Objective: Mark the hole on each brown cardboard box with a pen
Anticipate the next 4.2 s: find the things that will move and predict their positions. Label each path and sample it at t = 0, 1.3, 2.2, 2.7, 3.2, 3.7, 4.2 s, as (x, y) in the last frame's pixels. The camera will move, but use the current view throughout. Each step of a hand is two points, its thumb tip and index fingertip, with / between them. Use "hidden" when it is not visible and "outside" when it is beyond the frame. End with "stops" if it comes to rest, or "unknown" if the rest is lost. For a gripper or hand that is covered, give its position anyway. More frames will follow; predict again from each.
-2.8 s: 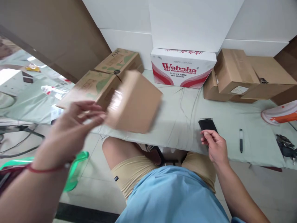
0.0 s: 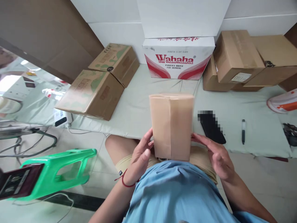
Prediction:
plain brown cardboard box with corner hole: (172, 126) (172, 116) (172, 116) (173, 114) (173, 112) (166, 119) (170, 112)
clear pen with black grip: (244, 131) (244, 131) (244, 131) (236, 131) hidden (194, 99) (182, 98)
left hand: (147, 150)/(153, 129) (162, 153)/(158, 120) (168, 146)/(143, 116) unknown

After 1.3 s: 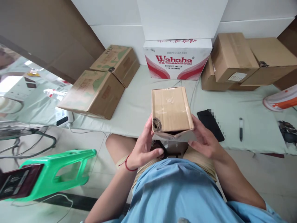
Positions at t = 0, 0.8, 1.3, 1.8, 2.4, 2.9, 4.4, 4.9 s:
plain brown cardboard box with corner hole: (172, 113) (173, 113) (173, 111) (173, 109) (167, 113) (171, 109) (173, 105) hidden
clear pen with black grip: (241, 129) (241, 129) (232, 125) hidden (190, 97) (172, 93) (163, 110) (150, 108)
left hand: (163, 147)/(158, 117) (169, 142)/(144, 114) unknown
right hand: (187, 140)/(186, 113) (236, 122)/(243, 117) (234, 129)/(237, 129) (291, 112)/(267, 102) (167, 98)/(166, 94) (159, 103)/(164, 112) (165, 114)/(161, 113) (166, 111)/(164, 116)

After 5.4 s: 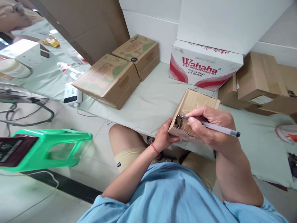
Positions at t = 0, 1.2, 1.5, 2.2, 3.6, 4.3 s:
clear pen with black grip: (209, 125) (214, 132) (256, 118) (247, 140) stops
black smartphone: (223, 147) (223, 147) (223, 147) (220, 141) (216, 139) (213, 134)
right hand: (190, 120)/(187, 121) (192, 128)/(190, 134) (234, 105)/(231, 103) (223, 144)/(232, 138) (202, 155)/(236, 138) (206, 142)/(217, 136)

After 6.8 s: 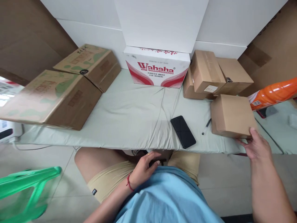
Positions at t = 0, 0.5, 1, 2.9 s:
brown and green coconut milk box: (53, 99) (53, 99) (88, 108) (148, 131)
left hand: (159, 160)/(163, 156) (55, 109)/(70, 107) (76, 140)/(48, 136) unknown
right hand: (249, 128)/(249, 128) (235, 140)/(234, 139) (184, 143)/(182, 143) (179, 144)/(177, 127)

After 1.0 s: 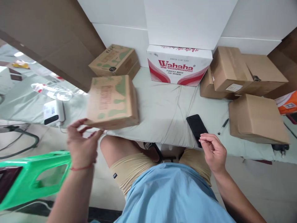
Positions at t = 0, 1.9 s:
brown and green coconut milk box: (113, 102) (166, 126)
right hand: (202, 141)/(200, 140) (199, 140)/(197, 124)

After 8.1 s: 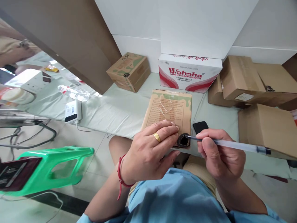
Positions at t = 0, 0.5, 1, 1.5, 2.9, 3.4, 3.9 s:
brown and green coconut milk box: (168, 119) (167, 119) (167, 119) (167, 119) (182, 104) (194, 94) (201, 93)
clear pen with black grip: (228, 144) (224, 147) (225, 149) (225, 151) (231, 142) stops
black smartphone: (201, 129) (201, 129) (201, 129) (201, 129) (204, 135) (206, 135) (222, 130)
left hand: (178, 150)/(184, 140) (177, 148)/(183, 141) (177, 148)/(183, 141) (177, 148)/(180, 140) (183, 126)/(187, 117) (186, 117)/(192, 114) (199, 118)/(206, 112)

